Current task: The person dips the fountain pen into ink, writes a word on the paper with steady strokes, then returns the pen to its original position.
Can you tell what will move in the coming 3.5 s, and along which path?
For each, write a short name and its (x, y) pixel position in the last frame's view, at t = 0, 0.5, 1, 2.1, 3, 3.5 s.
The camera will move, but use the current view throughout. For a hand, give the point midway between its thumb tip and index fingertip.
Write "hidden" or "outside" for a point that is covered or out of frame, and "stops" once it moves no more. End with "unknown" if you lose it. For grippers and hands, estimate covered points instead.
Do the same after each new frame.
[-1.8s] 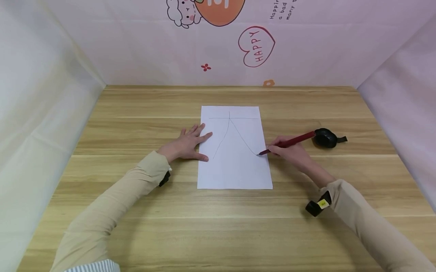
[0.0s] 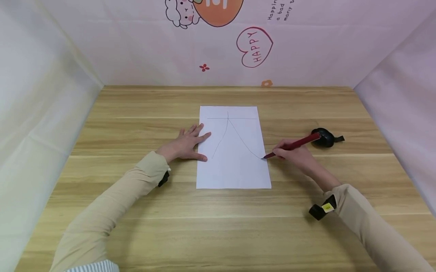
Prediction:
dark red fountain pen: (292, 146) (292, 146) (305, 135) (284, 139) (350, 154) (347, 155)
right hand: (278, 152) (279, 152) (288, 133) (287, 128) (350, 142) (348, 145)

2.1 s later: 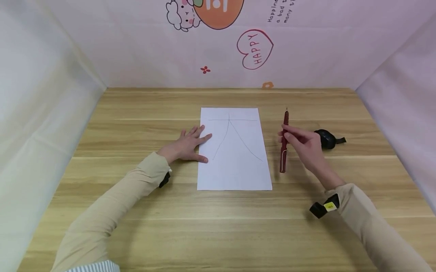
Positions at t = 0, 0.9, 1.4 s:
dark red fountain pen: (285, 141) (352, 156) (348, 156)
right hand: (288, 130) (352, 144) (349, 147)

